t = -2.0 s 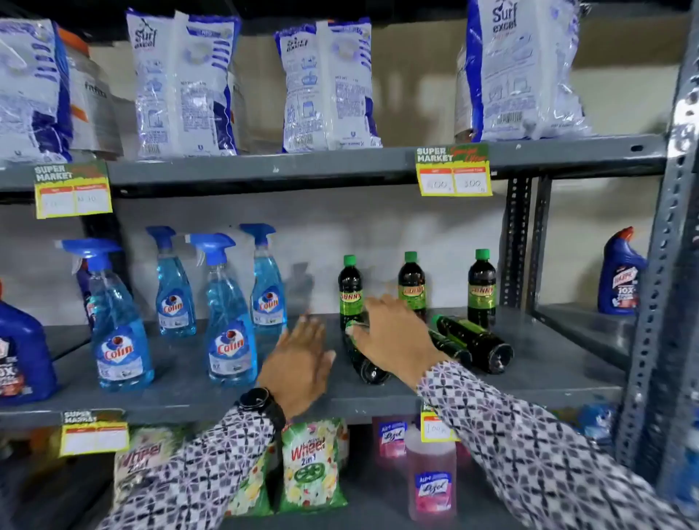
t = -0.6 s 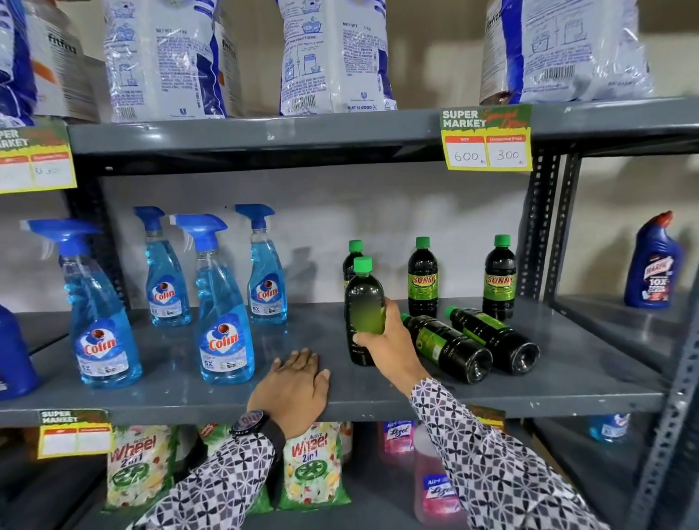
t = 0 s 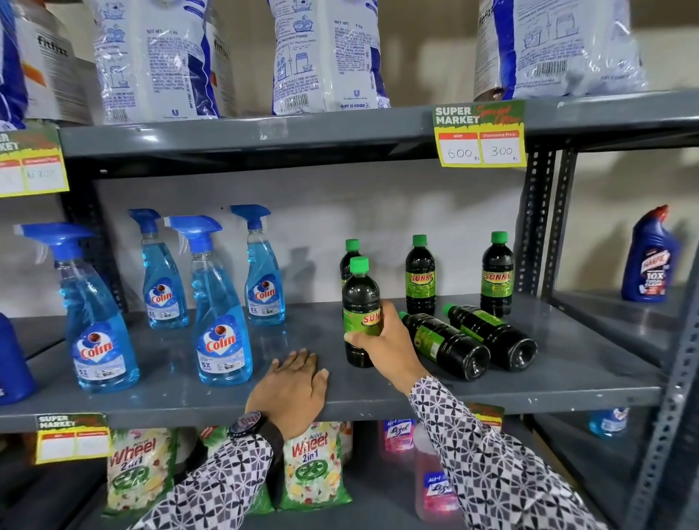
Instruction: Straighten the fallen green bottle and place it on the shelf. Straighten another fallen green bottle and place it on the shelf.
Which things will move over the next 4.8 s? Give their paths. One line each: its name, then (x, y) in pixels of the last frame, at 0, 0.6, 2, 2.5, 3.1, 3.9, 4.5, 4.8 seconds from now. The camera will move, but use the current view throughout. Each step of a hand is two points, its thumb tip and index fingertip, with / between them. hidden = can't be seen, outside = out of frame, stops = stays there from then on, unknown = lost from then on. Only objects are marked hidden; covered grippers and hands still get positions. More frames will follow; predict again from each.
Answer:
dark Sunny bottle with green cap: (362, 314) (361, 314) (363, 336) stops
dark Sunny bottle with green cap: (444, 344) (444, 344) (435, 337) (440, 312) (436, 312) (432, 314) (437, 318) (446, 328)
right hand: (347, 339)/(363, 312) (342, 344)/(361, 307) (413, 357)/(438, 331) (411, 324)/(447, 302) (414, 341)/(438, 310) (418, 344)/(435, 308) (418, 350)/(445, 312) (429, 365)/(455, 323)

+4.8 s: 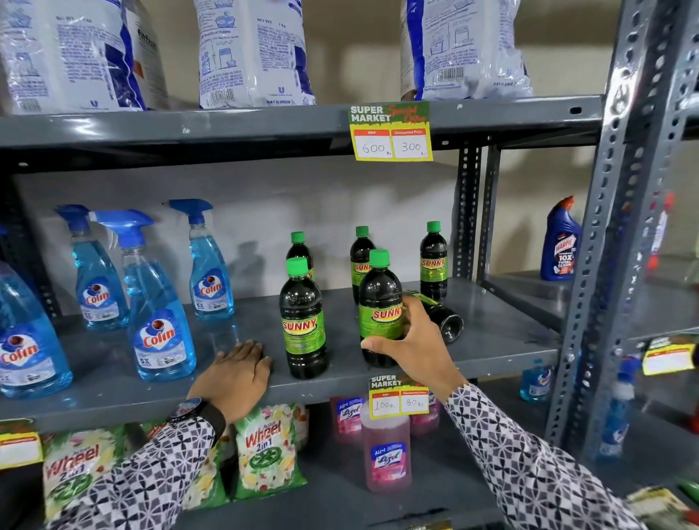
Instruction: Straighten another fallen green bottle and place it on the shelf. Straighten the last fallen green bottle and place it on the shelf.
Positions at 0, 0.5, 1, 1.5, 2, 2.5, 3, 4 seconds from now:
dark Sunny bottle with green cap: (440, 318) (440, 318) (436, 320) (447, 283) (437, 294) (436, 294) (434, 294) (448, 303)
right hand: (363, 345)/(388, 305) (425, 284)/(439, 274) (404, 323)/(425, 310) (409, 303)/(447, 280) (423, 319)/(436, 290) (419, 317)/(437, 290) (415, 316)/(439, 286) (444, 335)/(480, 295)

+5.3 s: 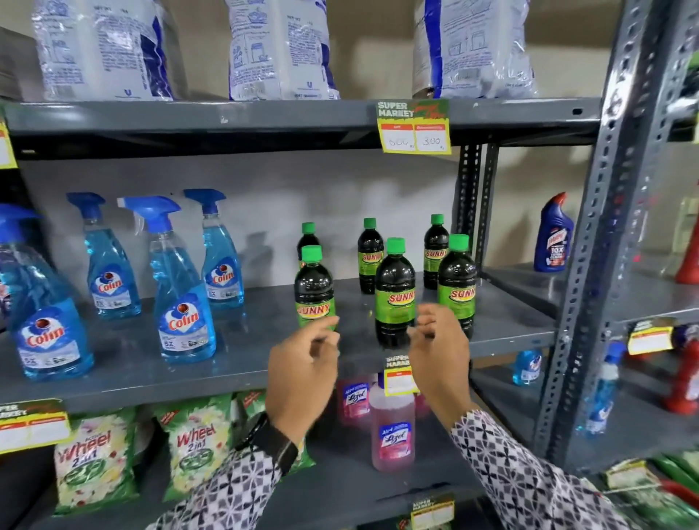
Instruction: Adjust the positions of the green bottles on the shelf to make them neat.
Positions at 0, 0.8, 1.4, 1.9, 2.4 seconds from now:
dark Sunny bottle with green cap: (458, 287) (458, 287) (456, 289) (488, 285) (487, 287)
left hand: (331, 337)/(338, 314) (405, 330)/(392, 295) (468, 318)/(442, 294) (496, 306)/(480, 286) (497, 319)/(474, 284)
right hand: (415, 331)/(418, 309) (417, 339)/(421, 295) (468, 335)/(467, 284) (502, 327)/(498, 284) (506, 328)/(500, 287)

